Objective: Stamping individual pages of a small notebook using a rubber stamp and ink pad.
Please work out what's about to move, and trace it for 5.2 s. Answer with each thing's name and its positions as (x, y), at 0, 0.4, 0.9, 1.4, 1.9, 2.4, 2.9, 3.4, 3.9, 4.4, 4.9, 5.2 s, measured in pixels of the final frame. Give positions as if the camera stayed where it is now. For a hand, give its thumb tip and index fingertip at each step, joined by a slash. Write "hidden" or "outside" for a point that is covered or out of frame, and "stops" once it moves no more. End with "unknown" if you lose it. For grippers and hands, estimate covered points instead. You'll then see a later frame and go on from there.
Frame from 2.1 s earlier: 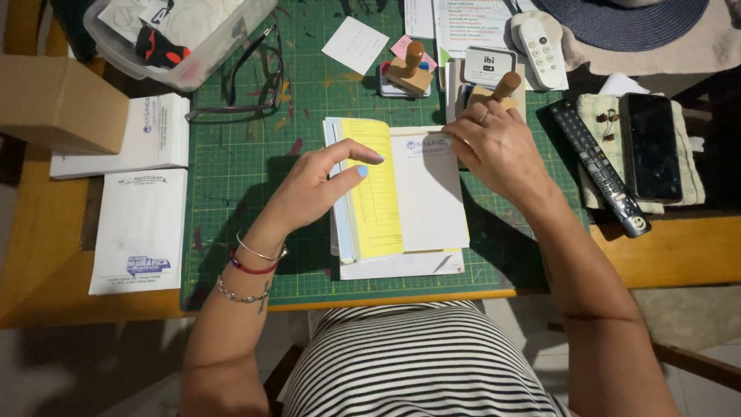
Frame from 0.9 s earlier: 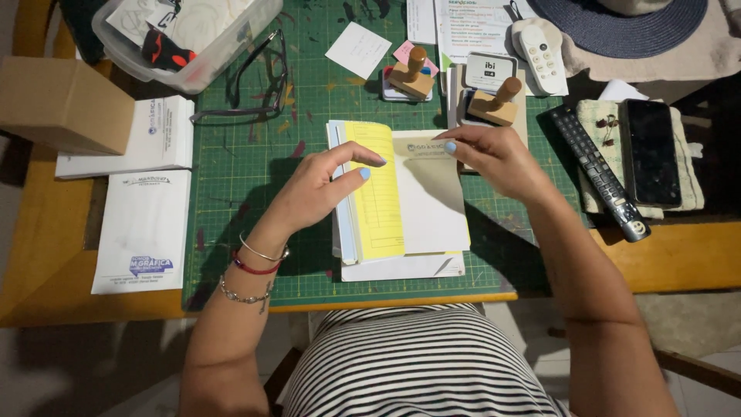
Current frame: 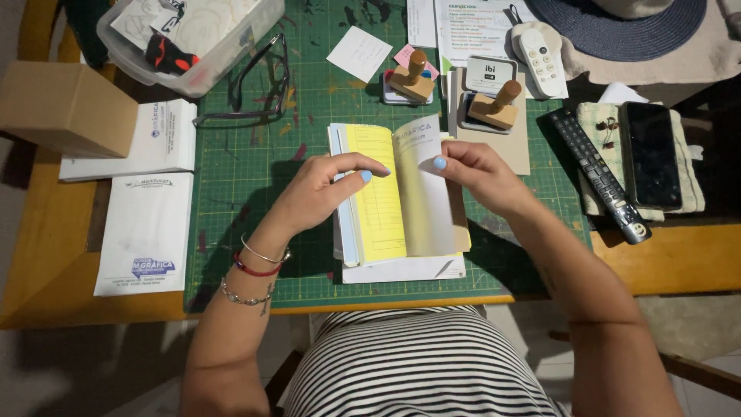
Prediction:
left hand: (359, 182)/(385, 175) (371, 177)/(388, 175) (370, 171)/(385, 184) (370, 168)/(381, 189) (368, 163)/(379, 194) (373, 174)/(387, 185) stops
right hand: (432, 159)/(435, 177) (406, 218)/(386, 178) (403, 219)/(392, 169) (401, 217)/(395, 162) (397, 220)/(392, 164) (396, 223)/(390, 165) (396, 224)/(389, 168) (394, 224)/(389, 168) (395, 225)/(387, 168) (394, 226)/(387, 169) (396, 226)/(388, 168) (399, 225)/(391, 164)

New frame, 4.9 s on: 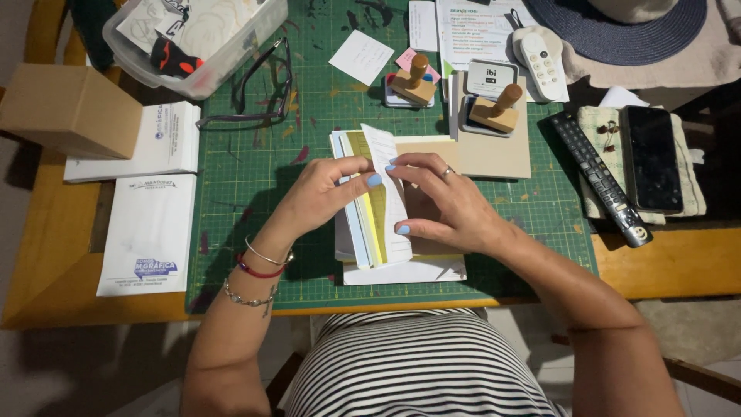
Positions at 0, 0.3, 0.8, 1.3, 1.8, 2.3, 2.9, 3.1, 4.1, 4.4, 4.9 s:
left hand: (376, 180)/(388, 185) (375, 179)/(388, 185) (369, 179)/(387, 181) (373, 176)/(375, 150) (364, 174)/(385, 140) (363, 177)/(387, 171) stops
right hand: (397, 228)/(389, 170) (400, 227)/(392, 166) (401, 238)/(404, 156) (392, 238)/(388, 170) (439, 163)/(443, 120) (505, 100)/(513, 82) (498, 96)/(509, 80) (464, 146)/(458, 132) (479, 144)/(466, 119) (504, 98)/(516, 61) (498, 96)/(507, 82)

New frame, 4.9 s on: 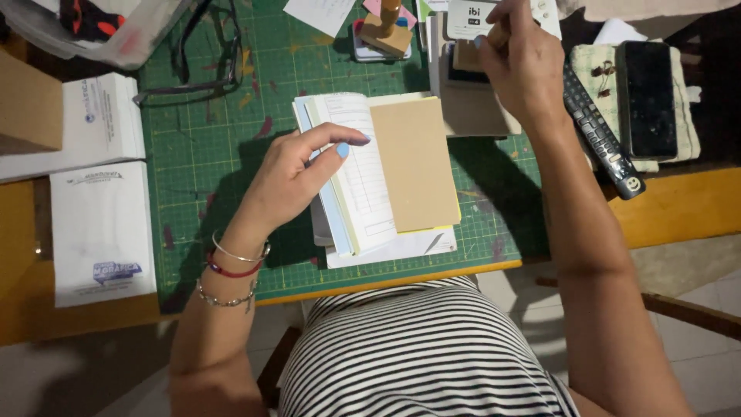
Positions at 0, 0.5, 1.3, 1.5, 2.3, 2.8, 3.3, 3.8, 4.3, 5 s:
wooden-handled rubber stamp: (483, 52) (414, 110) (423, 97) (487, 53) (495, 56) stops
left hand: (337, 151)/(364, 142) (339, 149)/(368, 142) (340, 150)/(367, 142) (340, 149)/(367, 141) (337, 150)/(365, 141) (338, 150)/(363, 142) (342, 149)/(362, 149) (354, 147)/(365, 149) (362, 157)/(352, 138) (348, 151)/(355, 129)
right hand: (485, 38)/(496, 20) (413, 103)/(424, 84) (426, 88)/(438, 64) (490, 41)/(510, 23) (462, 99)/(442, 93) (440, 110)/(440, 107) (395, 193)/(371, 123) (380, 202)/(362, 127) (373, 200)/(357, 133) (198, 411)/(207, 407)

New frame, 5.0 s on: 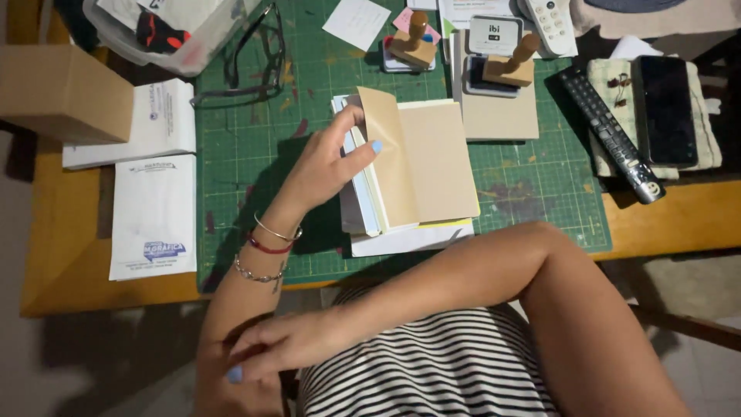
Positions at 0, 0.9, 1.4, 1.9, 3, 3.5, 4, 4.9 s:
left hand: (376, 143)/(382, 126) (372, 143)/(371, 89) (373, 144)/(381, 96) (374, 140)/(395, 143) stops
right hand: (233, 373)/(237, 378) (259, 379)/outside (272, 392)/(295, 412) (456, 109)/(452, 98) (480, 107)/(460, 105) (474, 141)/(457, 109) (460, 147)/(463, 92) (464, 204)/(478, 180)

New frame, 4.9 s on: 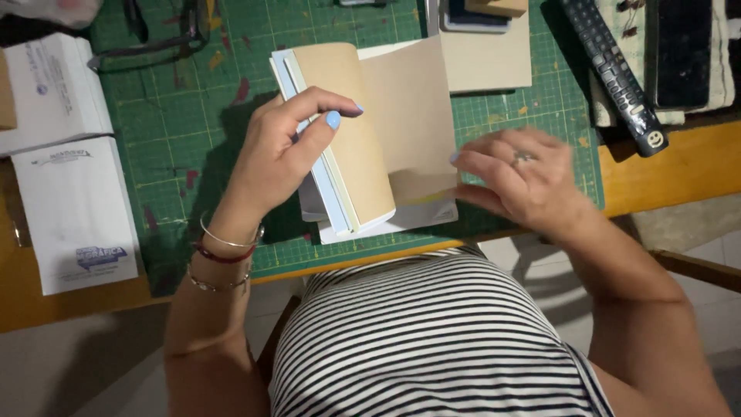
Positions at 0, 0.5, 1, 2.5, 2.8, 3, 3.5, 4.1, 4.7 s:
wooden-handled rubber stamp: (496, 6) (496, 6) (496, 6) (496, 6) outside outside outside (395, 66) (397, 63)
left hand: (328, 119)/(357, 113) (320, 106)/(310, 42) (322, 106)/(309, 42) (322, 116)/(350, 98) (332, 122)/(347, 102) (329, 122)/(350, 100) (337, 120)/(355, 117) (332, 127)/(353, 116) (332, 128)/(355, 113)
right hand: (444, 187)/(461, 158) (379, 244)/(352, 150) (372, 230)/(351, 147) outside outside outside outside (399, 48)/(406, 36) (400, 60)/(408, 34)

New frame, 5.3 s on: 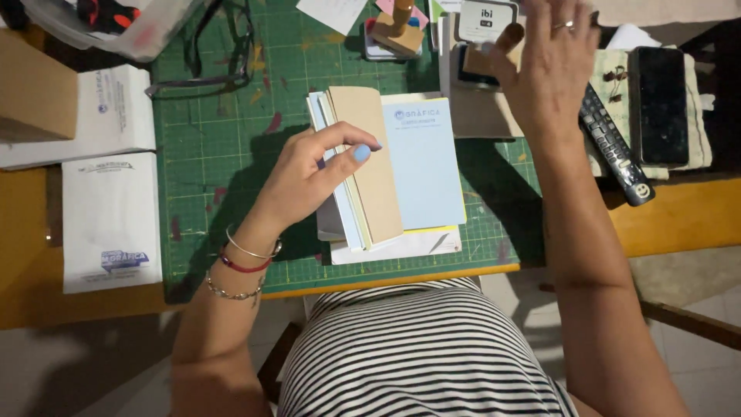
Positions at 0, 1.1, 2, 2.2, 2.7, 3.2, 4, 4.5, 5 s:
left hand: (362, 150)/(380, 150) (359, 157)/(377, 149) (357, 161)/(376, 151) (359, 159)/(377, 146) (356, 159)/(367, 119) (356, 148)/(361, 118) (359, 152)/(379, 154) stops
right hand: (513, 31)/outside (494, 182)/(457, 176) (426, 154)/(444, 100) (426, 148)/(437, 106) (460, 177)/(404, 144) (394, 215)/(376, 154) (493, 55)/(507, 14) (499, 51)/(506, 14) (493, 52)/(498, 20)

